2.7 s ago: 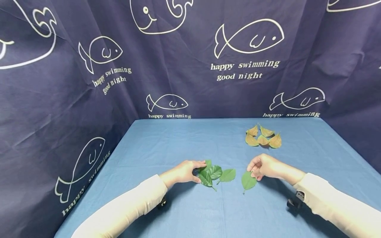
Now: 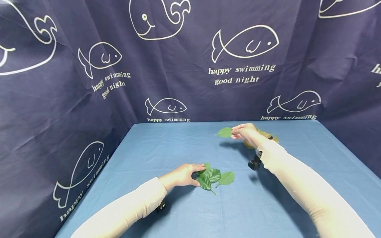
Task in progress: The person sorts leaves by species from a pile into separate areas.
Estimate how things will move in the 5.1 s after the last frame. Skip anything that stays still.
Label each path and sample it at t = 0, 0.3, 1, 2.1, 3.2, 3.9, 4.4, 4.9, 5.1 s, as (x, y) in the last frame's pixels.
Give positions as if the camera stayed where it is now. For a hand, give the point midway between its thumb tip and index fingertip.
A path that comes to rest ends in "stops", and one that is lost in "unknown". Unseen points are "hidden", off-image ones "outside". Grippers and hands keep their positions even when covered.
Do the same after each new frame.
right hand: (236, 131) (231, 131) (228, 132) (231, 134) (230, 133) (228, 136) (225, 143) (222, 153) (223, 159)

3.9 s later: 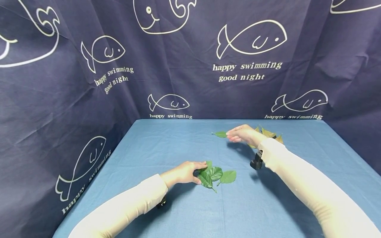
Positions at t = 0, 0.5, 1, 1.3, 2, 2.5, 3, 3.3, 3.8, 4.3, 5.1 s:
light green leaf: (228, 177) (228, 177) (228, 177) (228, 177) (227, 177) (227, 177) (227, 177) (227, 177) (226, 176) (226, 175) (221, 163)
right hand: (231, 134) (228, 141) (225, 151) (226, 158) (231, 172) (233, 174) (233, 175) (233, 174) (232, 174) (233, 172) (229, 161)

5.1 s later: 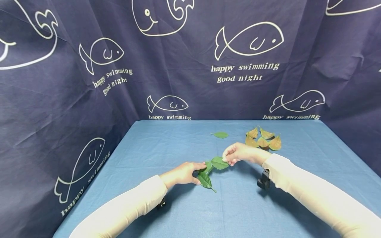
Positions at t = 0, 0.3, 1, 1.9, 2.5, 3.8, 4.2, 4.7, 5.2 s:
light green leaf: (220, 163) (219, 159) (217, 147) (224, 142) (228, 140) stops
right hand: (227, 162) (226, 158) (225, 148) (232, 144) (236, 143) (234, 144) (229, 145) (223, 147) (216, 156)

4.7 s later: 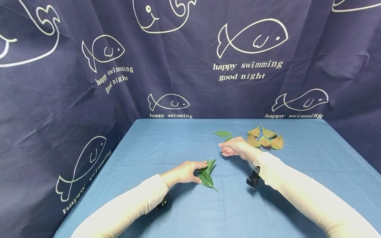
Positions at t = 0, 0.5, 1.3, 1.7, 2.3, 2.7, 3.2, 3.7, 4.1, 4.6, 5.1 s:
dark green veined leaf: (211, 167) (211, 167) (216, 167) (219, 166) (217, 163) (217, 159) (218, 147) (217, 138) (212, 132) (211, 133) (209, 134)
right hand: (225, 146) (218, 155) (221, 161) (223, 161) (225, 160) (227, 157) (228, 148) (227, 142) (222, 136) (218, 136) (218, 136)

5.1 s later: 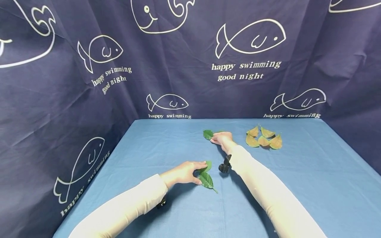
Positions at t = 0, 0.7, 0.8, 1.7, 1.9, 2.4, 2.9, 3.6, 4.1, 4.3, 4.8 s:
light green leaf: (207, 167) (207, 167) (207, 167) (207, 167) (207, 167) (207, 167) (207, 167) (206, 168) (207, 168) (207, 167) (208, 157)
dark green veined leaf: (206, 180) (206, 180) (206, 180) (206, 180) (206, 180) (206, 180) (204, 186) (204, 185) (205, 184) (205, 183) (206, 172)
right hand: (217, 136) (223, 135) (222, 136) (215, 145) (213, 146) (206, 156) (208, 165) (210, 166) (211, 165) (212, 163) (215, 155)

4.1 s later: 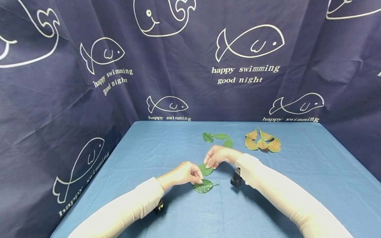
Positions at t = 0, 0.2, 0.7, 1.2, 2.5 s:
light green leaf: (205, 170) (206, 169) (207, 159) (214, 147) (217, 143)
dark green veined leaf: (204, 186) (204, 185) (204, 174) (200, 156) (200, 144)
left hand: (205, 183) (206, 182) (207, 172) (202, 154) (201, 143)
right hand: (210, 167) (211, 166) (214, 157) (222, 145) (226, 143)

